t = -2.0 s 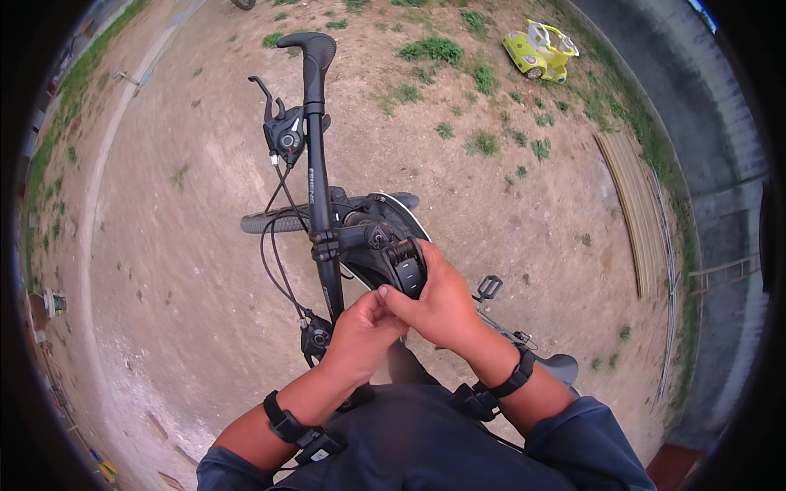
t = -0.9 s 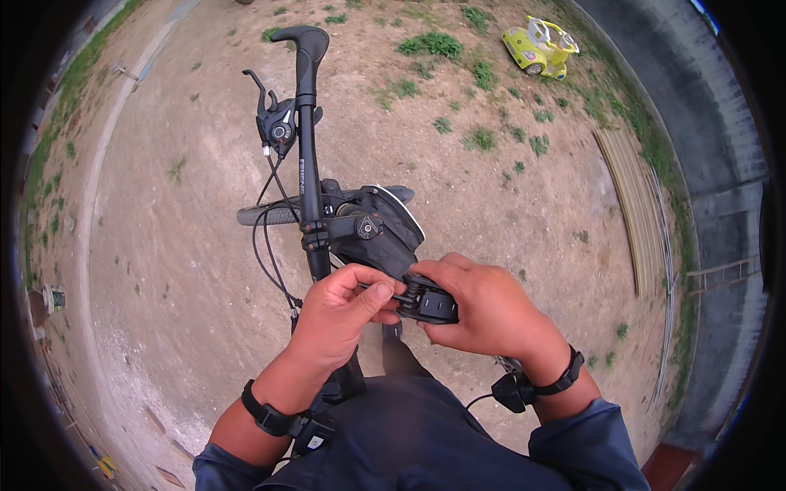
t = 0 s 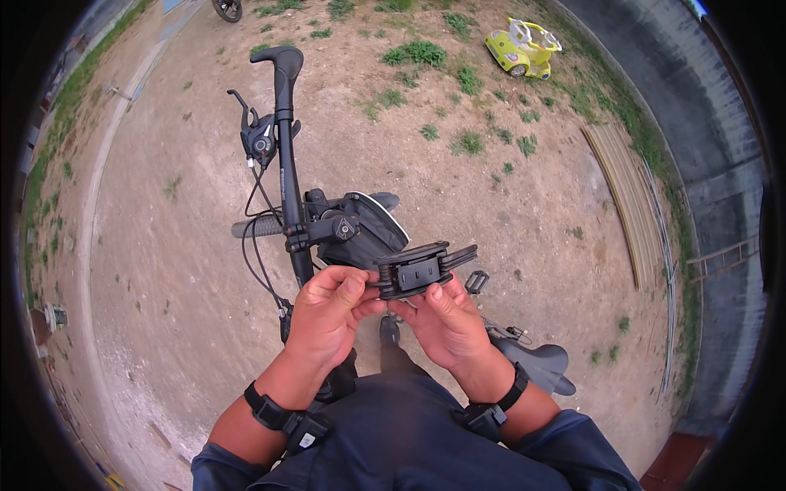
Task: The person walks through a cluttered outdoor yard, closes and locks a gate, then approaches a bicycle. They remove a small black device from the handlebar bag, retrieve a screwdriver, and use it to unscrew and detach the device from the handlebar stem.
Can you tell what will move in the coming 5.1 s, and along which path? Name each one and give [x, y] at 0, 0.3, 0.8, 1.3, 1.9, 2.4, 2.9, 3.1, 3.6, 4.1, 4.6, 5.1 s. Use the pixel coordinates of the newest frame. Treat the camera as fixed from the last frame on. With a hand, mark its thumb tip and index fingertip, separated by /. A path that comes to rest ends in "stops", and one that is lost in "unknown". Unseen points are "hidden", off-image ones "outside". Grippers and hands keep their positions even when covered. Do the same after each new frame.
black folding multi-tool: [414, 271] [404, 265] [413, 212] [389, 207] [377, 208] [366, 211] [341, 220] [330, 235] [344, 258] [367, 249] [373, 227] [334, 222]
left hand: [354, 278]/[361, 277] [356, 279]/[363, 281] [329, 291]/[330, 279] [337, 295]/[334, 281] [339, 297]/[335, 282] [333, 292]/[328, 272] [330, 253]/[326, 186] [330, 261]/[329, 198] [349, 284]/[347, 215] [351, 274]/[346, 233] [355, 265]/[342, 202] [340, 258]/[339, 212]
right hand: [436, 280]/[417, 260] [412, 270]/[408, 249] [400, 225]/[412, 203] [376, 221]/[386, 200] [361, 229]/[369, 199] [362, 240]/[354, 203] [367, 244]/[352, 188] [354, 261]/[338, 204] [358, 275]/[348, 232] [374, 267]/[371, 216] [381, 252]/[370, 202] [362, 235]/[325, 198]

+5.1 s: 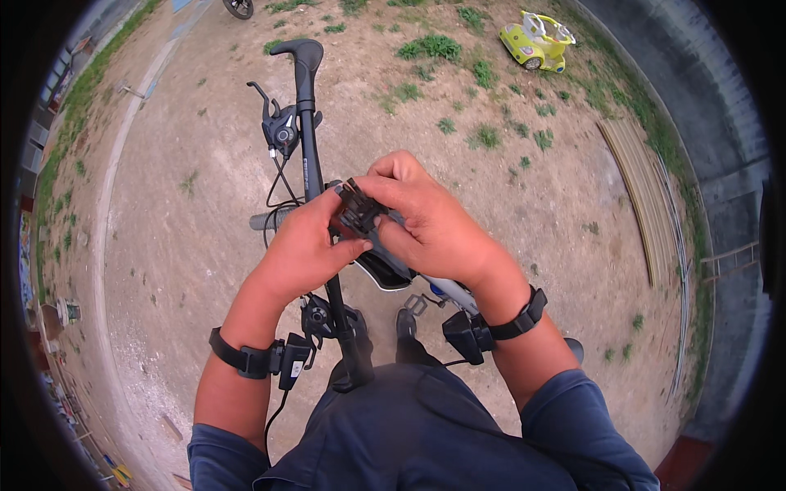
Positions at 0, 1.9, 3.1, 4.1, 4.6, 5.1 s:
black folding multi-tool: [357, 211] [384, 206] [377, 245] [389, 210] [351, 209] [346, 258]
left hand: [362, 246]/[361, 202] [384, 244]/[380, 187] [376, 250]/[381, 205] [396, 238]/[380, 193] [383, 228]/[370, 205] [391, 249]/[383, 202]
right hand: [386, 224]/[350, 186] [405, 219]/[383, 190] [397, 275]/[374, 249] [400, 217]/[392, 176] [343, 239]/[361, 193] [369, 264]/[342, 232]

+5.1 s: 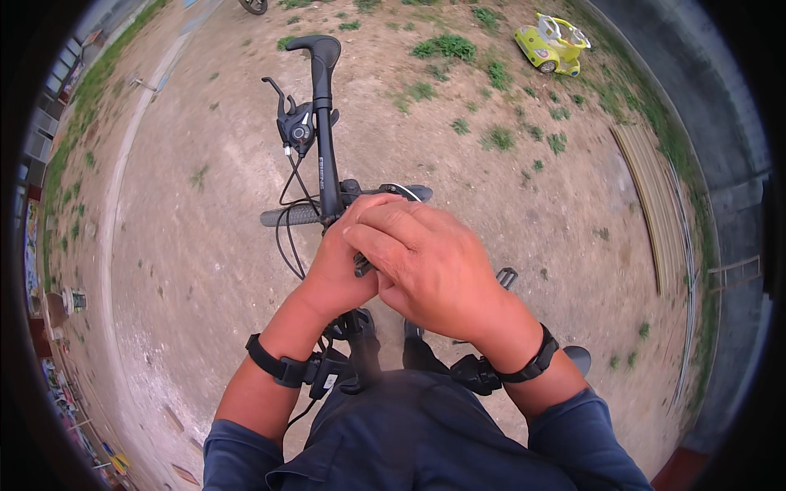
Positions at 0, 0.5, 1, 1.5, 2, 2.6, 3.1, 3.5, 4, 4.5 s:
black folding multi-tool: [362, 261] [391, 254] [283, 272] [270, 298] [262, 303] [261, 308] stops
left hand: [408, 253]/[401, 205] [417, 252]/[394, 219] [333, 264]/[292, 233] [314, 288]/[277, 263] [303, 293]/[269, 271] [302, 298]/[268, 277] [299, 302]/[266, 281] stops
right hand: [387, 269]/[360, 236] [450, 242]/[446, 207] [389, 231]/[397, 226] [387, 226]/[390, 220] [386, 224]/[393, 219] [388, 228]/[397, 219] [383, 227]/[396, 220] [384, 225]/[394, 217] [393, 227]/[398, 218] [386, 230]/[395, 218]

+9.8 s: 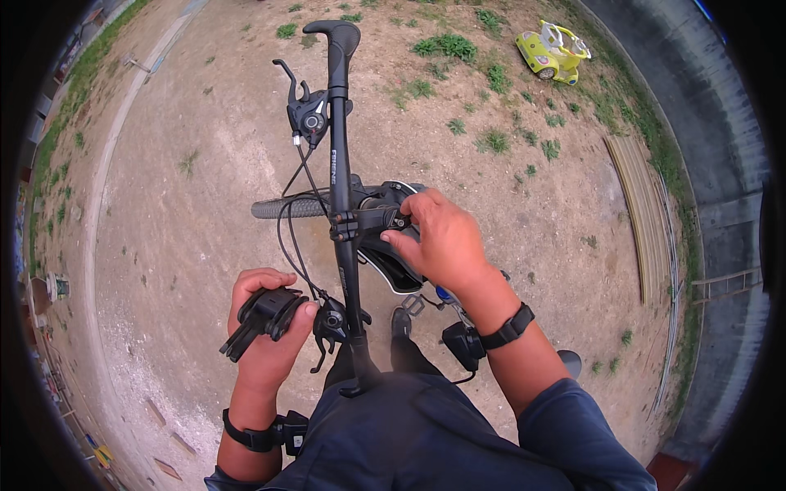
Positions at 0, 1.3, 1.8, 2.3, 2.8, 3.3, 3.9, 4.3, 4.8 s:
black folding multi-tool: [269, 314] [272, 314] [272, 314] [274, 313] [270, 311] [310, 319] [363, 332] [376, 337] [384, 361]
round black stem cap: [399, 221] [399, 221] [399, 221] [396, 220] [465, 216] [472, 263] [490, 283] [493, 285] [500, 305]
long metal bolt: [399, 222] hidden [436, 217] [455, 235] [472, 252] [476, 289] [498, 303] [502, 308] [507, 326]
left hand: [313, 308]/[280, 282] [315, 308]/[284, 284] [314, 308]/[283, 284] [316, 309]/[286, 284] [310, 307]/[280, 283] [352, 316]/[324, 289] [399, 330]/[378, 306] [410, 336]/[392, 313] [419, 360]/[393, 337]
right hand: [396, 230]/[407, 219] [404, 230]/[400, 219] [442, 210]/[440, 206] [393, 238]/[396, 199] [466, 220]/[452, 211] [476, 266]/[456, 257] [496, 279]/[480, 270] [498, 286]/[484, 272] [503, 309]/[492, 291]

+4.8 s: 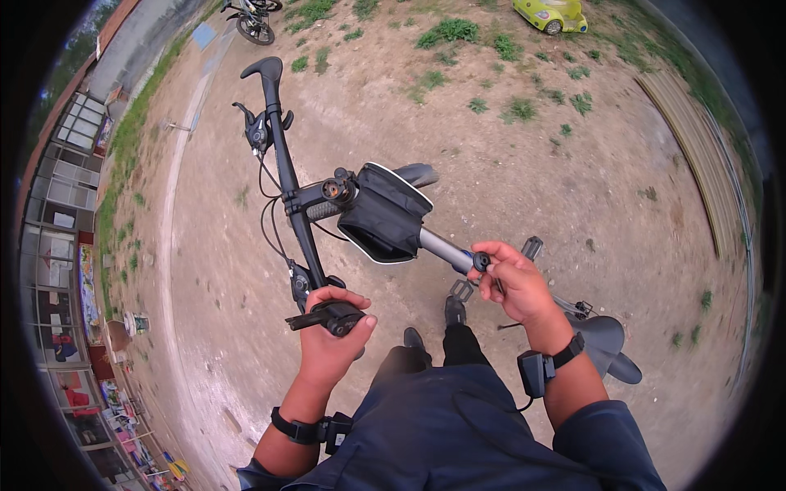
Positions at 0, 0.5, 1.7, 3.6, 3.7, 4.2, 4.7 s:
black folding multi-tool: [335, 318] [373, 385] [438, 413] [482, 435] [483, 439] [449, 407] [432, 340]
round black stem cap: [481, 261] [483, 356] [535, 400] hidden hidden hidden hidden
long metal bolt: [499, 286] [491, 370] [535, 411] hidden hidden hidden hidden
left hand: [373, 319]/[347, 296] [401, 403]/[389, 376] [447, 423]/[441, 409] [477, 445]/[483, 425] [475, 447]/[484, 429] [435, 415]/[432, 394] [388, 327]/[385, 321]
right hand: [488, 267]/[474, 248] [488, 344]/[481, 343] [544, 398]/[537, 396] [501, 434]/[492, 424] [493, 440]/[489, 428] [466, 419]/[460, 399] [440, 354]/[424, 329]

